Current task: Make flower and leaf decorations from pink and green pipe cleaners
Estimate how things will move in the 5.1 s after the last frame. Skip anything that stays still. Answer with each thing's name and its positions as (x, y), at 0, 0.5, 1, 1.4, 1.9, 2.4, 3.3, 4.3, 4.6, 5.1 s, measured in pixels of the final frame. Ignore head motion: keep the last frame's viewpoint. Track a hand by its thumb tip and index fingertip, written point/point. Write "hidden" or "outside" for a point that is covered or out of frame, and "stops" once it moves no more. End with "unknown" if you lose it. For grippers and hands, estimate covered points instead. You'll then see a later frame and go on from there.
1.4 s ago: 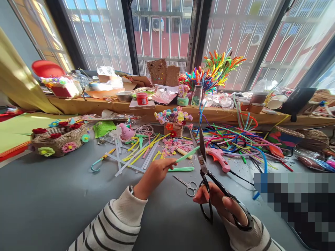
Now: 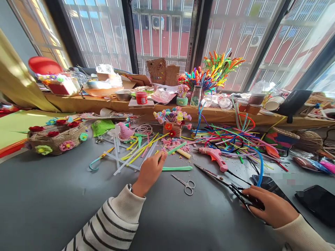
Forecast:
small cream stick-shaped tool: (184, 153) (184, 153) (181, 151) (180, 146) (148, 145) (147, 149) stops
light green pipe cleaner: (176, 148) (182, 157) (165, 142) (158, 140) (149, 131) (165, 141) (196, 161) (184, 168) (180, 172) (175, 171)
light green pipe cleaner: (176, 149) (182, 158) (166, 144) (159, 140) (150, 132) (159, 144) (176, 170) (172, 175) stops
left hand: (166, 156)/(164, 164) (169, 160)/(167, 168) (163, 153)/(160, 162) (165, 156)/(159, 161) (152, 149)/(147, 149) unknown
right hand: (248, 203)/(241, 196) (203, 178)/(201, 175) (188, 156)/(187, 156) (183, 155)/(183, 156) (170, 169)/(168, 165) (177, 174)/(174, 170) (205, 155)/(201, 158) (190, 158)/(187, 158) (185, 163)/(181, 164) (181, 168)/(177, 169)

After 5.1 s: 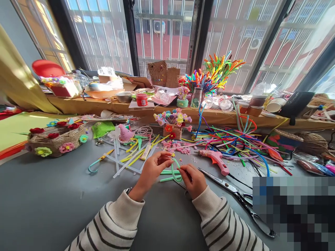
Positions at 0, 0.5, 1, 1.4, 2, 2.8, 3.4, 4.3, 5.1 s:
light green pipe cleaner: (175, 174) (175, 175) (175, 170) (177, 167) (177, 168) stops
left hand: (173, 162)/(171, 156) (173, 163)/(172, 157) (171, 160)/(168, 158) (171, 160)/(169, 158) (172, 167)/(174, 170) (173, 168)/(174, 171) (172, 169)/(172, 173) (175, 171)/(176, 173) (174, 170)/(177, 172)
right hand: (181, 171)/(177, 172) (178, 174)/(175, 175) (172, 178)/(177, 166) (176, 174)/(179, 168) (181, 173)/(180, 169) stops

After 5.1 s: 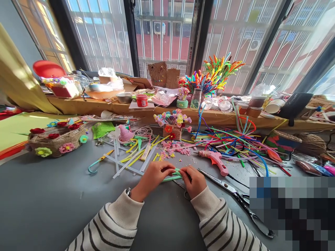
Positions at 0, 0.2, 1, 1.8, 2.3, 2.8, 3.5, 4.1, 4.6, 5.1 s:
light green pipe cleaner: (177, 171) (177, 171) (177, 169) (175, 168) (176, 168) (175, 168) (182, 166) (182, 170) (179, 172) (177, 183)
left hand: (174, 170)/(177, 172) (174, 169)/(175, 171) (174, 165)/(173, 169) (172, 163)/(171, 169) (172, 164)/(172, 170) (173, 164)/(173, 169) (174, 169)/(176, 172) (178, 177)/(179, 179) (179, 180)/(179, 181) (179, 185)/(181, 188)
right hand: (182, 172)/(179, 173) (181, 172)/(179, 170) (181, 172)/(178, 171) (181, 172)/(177, 171) (181, 171)/(178, 172) (180, 171)/(178, 172) (186, 166)/(186, 167) (189, 164)/(186, 163) (184, 168)/(178, 165) (183, 169)/(180, 172)

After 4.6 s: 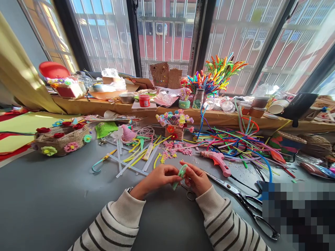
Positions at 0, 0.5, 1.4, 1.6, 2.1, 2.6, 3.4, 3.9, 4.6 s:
light green pipe cleaner: (182, 172) (179, 183) (179, 187) (179, 186) (177, 187) (172, 161) (173, 169) (171, 168) (167, 160)
light green pipe cleaner: (174, 179) (174, 179) (174, 179) (174, 179) (174, 179) (174, 179) (192, 166) (195, 164) (185, 163)
left hand: (182, 180)/(182, 182) (182, 185)/(184, 188) (182, 189)/(185, 192) (183, 190)/(186, 191) (183, 185)/(184, 191) (172, 166)/(173, 166) (180, 174)/(176, 177) (178, 174)/(177, 175) (175, 166)/(174, 163)
right hand: (186, 168)/(181, 165) (186, 170)/(183, 173) (184, 172)/(181, 176) (183, 172)/(181, 177) (183, 172)/(181, 176) (201, 160)/(194, 167) (188, 166)/(184, 167) (197, 161)/(192, 160) (186, 168)/(181, 168)

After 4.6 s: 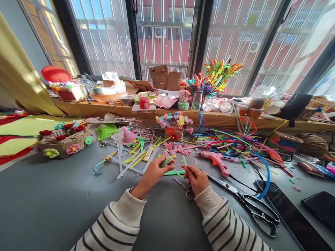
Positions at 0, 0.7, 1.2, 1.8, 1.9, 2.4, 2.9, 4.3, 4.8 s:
light green pipe cleaner: (167, 161) (167, 163) (166, 160) (166, 161) (166, 162) (164, 159) (164, 158) (177, 184) (178, 179)
light green pipe cleaner: (184, 164) (177, 176) (177, 172) (176, 170) (176, 171) (175, 168) (176, 168) (180, 174) (180, 172)
left hand: (175, 167)/(174, 164) (174, 167)/(175, 165) (173, 164)/(171, 165) (172, 163)/(171, 168) (171, 163)/(171, 168) (170, 162)/(169, 167) (169, 162)/(168, 167) (180, 174)/(180, 173) (181, 177)/(179, 177)
right hand: (185, 168)/(180, 168) (180, 175)/(176, 177) (176, 178)/(177, 175) (178, 176)/(177, 179) (179, 176)/(178, 179) (181, 175)/(180, 177) (181, 174)/(180, 176) (182, 172)/(184, 170) (183, 172)/(181, 171)

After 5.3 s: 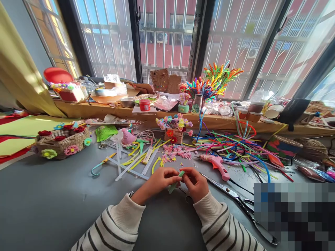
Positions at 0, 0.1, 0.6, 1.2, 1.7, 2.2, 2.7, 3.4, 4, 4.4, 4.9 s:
light green pipe cleaner: (176, 183) (175, 182) (172, 163) (170, 163) (175, 169) (164, 160) (153, 154) (152, 154) (162, 161) (165, 162) (167, 162)
light green pipe cleaner: (180, 176) (179, 177) (172, 163) (170, 163) (175, 169) (164, 160) (153, 154) (152, 154) (162, 161) (165, 162) (167, 162)
light green pipe cleaner: hidden hidden (176, 175) (178, 165) (188, 168) (183, 167) (176, 164) (178, 163) (185, 168) (180, 179) (177, 179)
light green pipe cleaner: hidden hidden (176, 176) (178, 167) (180, 165) (173, 170) stops
left hand: (180, 179)/(181, 182) (181, 180)/(180, 186) (171, 174)/(173, 165) (168, 170)/(172, 164) (179, 179)/(178, 174) (171, 166)/(168, 162) (160, 156)/(158, 154) (160, 155)/(155, 156) (171, 164)/(166, 163) (174, 169)/(170, 164) (175, 171)/(171, 163)
right hand: (183, 174)/(180, 172) (183, 175)/(179, 173) (187, 170)/(186, 168) (187, 171)/(185, 169) (187, 169)/(184, 168) (197, 164)/(194, 166) (192, 166)/(192, 173) (198, 164)/(195, 168) (192, 166)/(188, 166) (185, 170)/(185, 171) (179, 176)/(178, 178)

